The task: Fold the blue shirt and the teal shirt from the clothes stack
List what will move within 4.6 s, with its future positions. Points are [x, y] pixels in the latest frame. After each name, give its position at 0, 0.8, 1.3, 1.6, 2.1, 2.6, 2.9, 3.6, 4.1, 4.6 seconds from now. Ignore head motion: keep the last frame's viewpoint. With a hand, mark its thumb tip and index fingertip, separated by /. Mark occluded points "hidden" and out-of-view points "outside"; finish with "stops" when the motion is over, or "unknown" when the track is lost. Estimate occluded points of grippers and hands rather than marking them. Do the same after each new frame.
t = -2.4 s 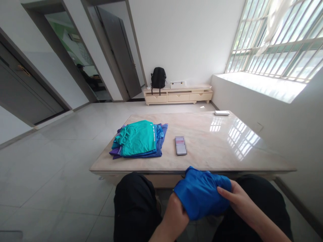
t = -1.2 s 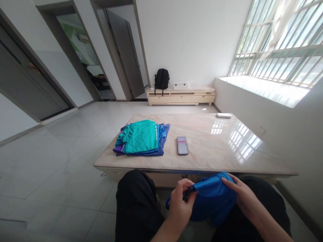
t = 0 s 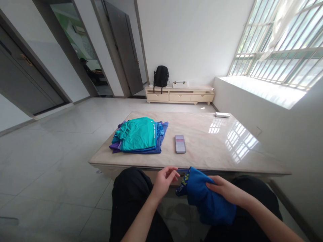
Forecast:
blue shirt: [207, 196] [214, 100] [217, 125] [219, 138] stops
teal shirt with white lettering: [138, 134] [138, 134] [138, 134] [138, 134] [138, 134] [139, 133] [140, 133] [180, 177] stops
left hand: [176, 171]/[177, 170] [171, 167]/[172, 168] [175, 168]/[177, 170] [174, 169]/[175, 171] [148, 148]/[150, 144] [149, 148]/[149, 147] [151, 147]/[152, 145] [178, 171]/[178, 175] [175, 164]/[173, 168] [182, 165]/[178, 166]
right hand: [205, 183]/[201, 185] [231, 101]/[226, 96] unknown

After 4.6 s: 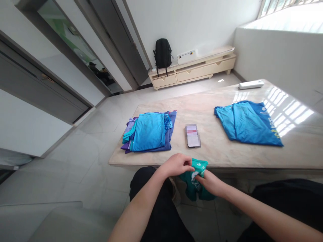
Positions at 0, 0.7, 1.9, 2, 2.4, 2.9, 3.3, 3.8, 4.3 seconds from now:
teal shirt with white lettering: [195, 179] [190, 177] [200, 174] [202, 173] [198, 173] [198, 173] [198, 170] [197, 170] [200, 171]
left hand: [195, 170]/[190, 170] [182, 163]/[179, 162] [189, 163]/[189, 164] [187, 162]/[189, 161] [176, 164]/[169, 162] [172, 162]/[164, 163] [174, 154]/[174, 155] [174, 158]/[173, 158] [181, 167]/[178, 168]
right hand: [193, 174]/[188, 169] [200, 172]/[205, 173] [205, 159]/[200, 157] [209, 156]/[205, 155] [217, 173]/[221, 173] [221, 164]/[226, 164] [218, 156]/[224, 158] [218, 153]/[218, 153] [214, 148]/[216, 149]

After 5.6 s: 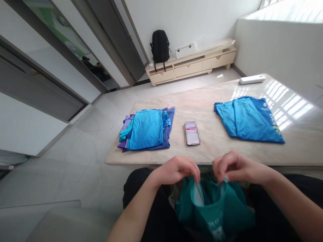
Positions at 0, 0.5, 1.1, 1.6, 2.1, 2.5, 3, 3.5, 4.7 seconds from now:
teal shirt with white lettering: [214, 212] [210, 183] [209, 187] [209, 187] [210, 181] [213, 180] [212, 180] [211, 181] [210, 172]
left hand: [200, 175]/[198, 190] [201, 165]/[205, 165] [207, 171]/[203, 170] [204, 171]/[194, 164] [202, 160]/[201, 159] [212, 184]/[212, 167] [209, 176]/[208, 157] [208, 183]/[207, 165] [202, 166]/[194, 167]
right hand: [226, 187]/[223, 189] [211, 166]/[207, 161] [208, 173]/[208, 172] [206, 175]/[199, 168] [208, 161]/[208, 161] [211, 156]/[211, 155] [210, 155]/[210, 154] [205, 161]/[205, 159] [214, 149]/[213, 146]

